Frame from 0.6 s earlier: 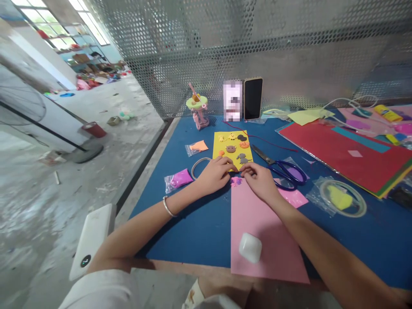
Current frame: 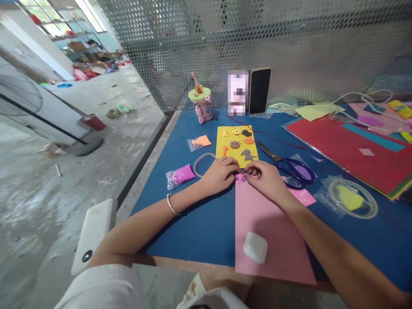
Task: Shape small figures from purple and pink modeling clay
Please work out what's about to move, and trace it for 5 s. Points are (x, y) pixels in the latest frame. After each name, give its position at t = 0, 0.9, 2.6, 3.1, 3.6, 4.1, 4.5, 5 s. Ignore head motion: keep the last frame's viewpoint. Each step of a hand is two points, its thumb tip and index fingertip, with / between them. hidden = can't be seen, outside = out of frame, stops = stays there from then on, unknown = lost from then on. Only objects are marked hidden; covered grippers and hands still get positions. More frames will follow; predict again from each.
blue-handled scissors: (287, 165) (287, 165) (287, 165) (287, 165) (287, 165) (278, 164) (279, 161) (283, 155)
right hand: (247, 175)/(246, 173) (250, 171)/(247, 171) (255, 173)/(248, 172) (255, 172)/(248, 172) (263, 170)/(256, 169) (280, 172)/(282, 160) (281, 167)/(281, 158) (284, 161)/(288, 151)

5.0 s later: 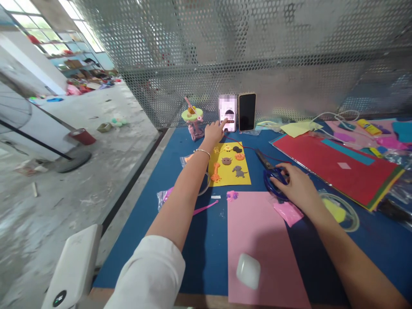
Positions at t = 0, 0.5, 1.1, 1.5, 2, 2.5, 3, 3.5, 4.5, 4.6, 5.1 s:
blue-handled scissors: (272, 173) (289, 172) (296, 177) stops
bag of light pink clay: (288, 212) (288, 212) (281, 206) (267, 219) (265, 227) (260, 227) (260, 228) (260, 229) (258, 232) (260, 231) (240, 208)
left hand: (222, 130)/(227, 119) (228, 165)/(231, 163) (234, 204)/(239, 199) (256, 210)/(254, 209) (252, 213)/(251, 212) (251, 214)/(250, 214) (251, 215)/(250, 215) (253, 217)/(251, 217) (251, 221)/(249, 220) (250, 219)/(250, 216) (250, 219)/(243, 216)
right hand: (273, 177)/(276, 168) (293, 172)/(295, 166) (274, 210)/(272, 185) (262, 218)/(252, 191) (259, 209)/(257, 204) (256, 213)/(257, 213) (258, 215)/(258, 215) (256, 219)/(255, 217) (258, 214)/(256, 215) (258, 215)/(256, 216) (243, 222)/(250, 222)

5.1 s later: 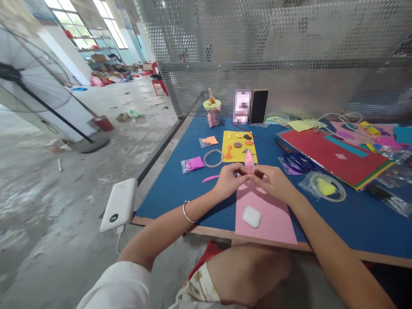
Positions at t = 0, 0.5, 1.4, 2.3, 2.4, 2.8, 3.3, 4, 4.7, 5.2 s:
bag of light pink clay: (249, 162) (254, 169) (250, 160) (251, 166) (254, 164) (256, 165) (256, 166) (259, 164) (256, 164) (256, 171)
left hand: (255, 175)/(249, 176) (256, 174)/(251, 175) (246, 159)/(242, 159) (253, 167)/(248, 166) (255, 169)/(251, 168) (256, 172)/(257, 170) (255, 176)/(258, 173) (255, 177)/(247, 180) (248, 167)/(247, 165) (245, 168)/(247, 169)
right hand: (249, 176)/(254, 181) (254, 170)/(258, 184) (258, 170)/(258, 157) (258, 166)/(262, 158) (255, 168)/(260, 172) (256, 169)/(257, 179) (259, 174)/(256, 178) (255, 177)/(263, 184) (249, 174)/(259, 158) (249, 176)/(255, 163)

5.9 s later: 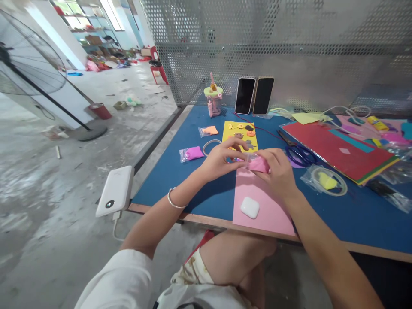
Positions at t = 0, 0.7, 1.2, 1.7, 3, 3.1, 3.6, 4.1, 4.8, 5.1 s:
bag of light pink clay: (257, 163) (256, 164) (257, 164) (255, 163) (261, 163) (260, 163) (258, 165) (262, 162) (249, 181) (249, 181)
small pinch of pink clay: hidden hidden hidden hidden hidden hidden hidden (242, 142) (259, 152) (261, 154)
left hand: (248, 165)/(251, 163) (250, 166)/(250, 165) (249, 164)/(251, 162) (249, 161)/(250, 162) (249, 162)/(248, 148) (250, 164)/(248, 149) (248, 165)/(246, 153) (238, 144)/(229, 133) (250, 163)/(255, 149) (251, 167)/(259, 154)
right hand: (250, 169)/(255, 154) (251, 168)/(254, 155) (252, 168)/(255, 153) (251, 169)/(255, 154) (255, 165)/(260, 153) (254, 166)/(259, 154) (252, 169)/(255, 156) (256, 166)/(257, 151) (260, 160)/(260, 155) (264, 157)/(264, 156)

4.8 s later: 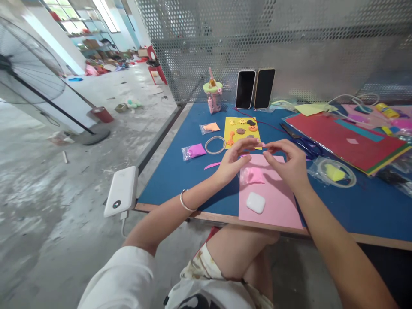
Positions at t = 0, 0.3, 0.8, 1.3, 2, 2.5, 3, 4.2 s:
left hand: (254, 157)/(258, 142) (255, 161)/(262, 147) (255, 162)/(262, 148) (253, 164)/(261, 148) (257, 164)/(263, 149) (257, 164)/(264, 149) (258, 165)/(264, 149) (252, 166)/(264, 149)

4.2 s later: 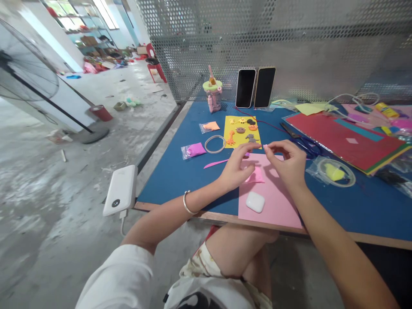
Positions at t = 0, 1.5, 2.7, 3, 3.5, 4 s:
small pinch of pink clay: (265, 147) (261, 151) hidden hidden hidden (258, 154)
left hand: (252, 166)/(264, 148) (236, 163)/(241, 163) (244, 179)/(246, 178) (244, 180)/(247, 179) (246, 177)/(246, 180) (242, 154)/(243, 153)
right hand: (266, 149)/(267, 149) (264, 154)/(261, 151) (250, 180)/(249, 157) (249, 181)/(251, 159) (248, 181)/(253, 158) (258, 172)/(258, 155)

